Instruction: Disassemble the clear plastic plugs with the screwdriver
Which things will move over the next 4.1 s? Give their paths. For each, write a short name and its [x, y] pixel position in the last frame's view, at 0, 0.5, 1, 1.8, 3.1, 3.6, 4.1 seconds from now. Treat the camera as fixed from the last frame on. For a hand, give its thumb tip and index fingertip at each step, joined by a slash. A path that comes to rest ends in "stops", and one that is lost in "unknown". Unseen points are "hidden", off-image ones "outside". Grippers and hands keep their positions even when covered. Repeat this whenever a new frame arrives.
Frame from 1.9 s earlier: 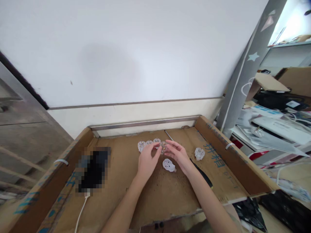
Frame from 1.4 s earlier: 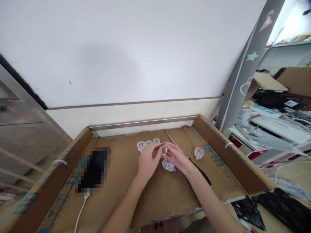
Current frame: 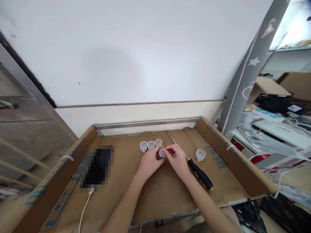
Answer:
clear plastic plug: [162, 153] [161, 153] [161, 145] [162, 149] [150, 144] stops
black and yellow screwdriver: [194, 167] [194, 167] [194, 167] [194, 167] [197, 165] [215, 169] [204, 168]
left hand: [165, 159]/[165, 149] [163, 158]/[165, 148] [163, 151]/[162, 145] [160, 146]/[163, 146] [147, 139]/[146, 137] [147, 140]/[147, 138] [148, 140]/[148, 140]
right hand: [165, 151]/[165, 151] [164, 153]/[163, 151] [166, 151]/[164, 145] [166, 146]/[162, 146] [209, 187]/[210, 174] [238, 160]/[237, 167] [226, 156]/[225, 164]

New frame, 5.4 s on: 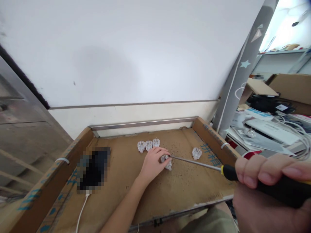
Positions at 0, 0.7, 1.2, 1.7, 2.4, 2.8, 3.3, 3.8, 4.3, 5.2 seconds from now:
clear plastic plug: [168, 162] [168, 163] [168, 161] [169, 163] [170, 163] [171, 164] [176, 162] stops
black and yellow screwdriver: hidden hidden [217, 152] [207, 144] [206, 139] [203, 137] [196, 127] [206, 130] [202, 131] [196, 129]
left hand: [169, 158]/[170, 156] [169, 157]/[170, 157] [169, 159]/[169, 150] [171, 164]/[170, 157] [172, 165]/[172, 157] [171, 165]/[171, 157] [133, 152]/[124, 140] [112, 153]/[97, 144] [160, 162]/[160, 156] [170, 161]/[169, 160]

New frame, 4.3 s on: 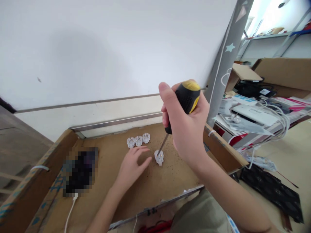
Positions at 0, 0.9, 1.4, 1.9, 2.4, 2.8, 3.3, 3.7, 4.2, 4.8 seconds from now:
black and yellow screwdriver: [171, 126] [170, 124] [169, 122] [166, 123] [166, 125] [164, 127] [165, 125] [157, 125] [160, 122] [158, 117]
left hand: [148, 157]/[149, 151] [158, 155]/[159, 155] [157, 155]/[158, 154] [157, 155]/[157, 155] [159, 156]/[157, 154] [159, 156]/[157, 153] [159, 156]/[157, 154] [159, 156]/[157, 154] [159, 157]/[156, 151] [162, 162]/[158, 148]
right hand: [165, 82]/[173, 99] [167, 82]/[175, 100] [171, 81]/[174, 97] [167, 82]/[163, 90] [167, 84]/[164, 92] [167, 84]/[163, 91] [177, 80]/[168, 97] [158, 85]/[150, 88] [140, 93]/[157, 95] [158, 105]/[148, 92]

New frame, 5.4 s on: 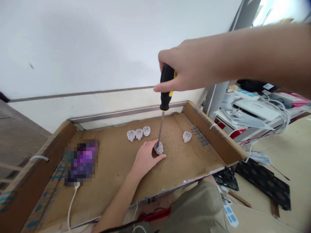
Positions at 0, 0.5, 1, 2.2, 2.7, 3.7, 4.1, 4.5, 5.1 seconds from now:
left hand: [164, 156]/[159, 141] [160, 147]/[161, 141] [160, 147]/[161, 141] [162, 152]/[160, 141] stops
right hand: [157, 90]/[168, 74] [165, 92]/[157, 78] [169, 93]/[154, 81] [159, 96]/[159, 79] [157, 95]/[162, 79] [161, 94]/[162, 75] [167, 102]/[154, 83] unknown

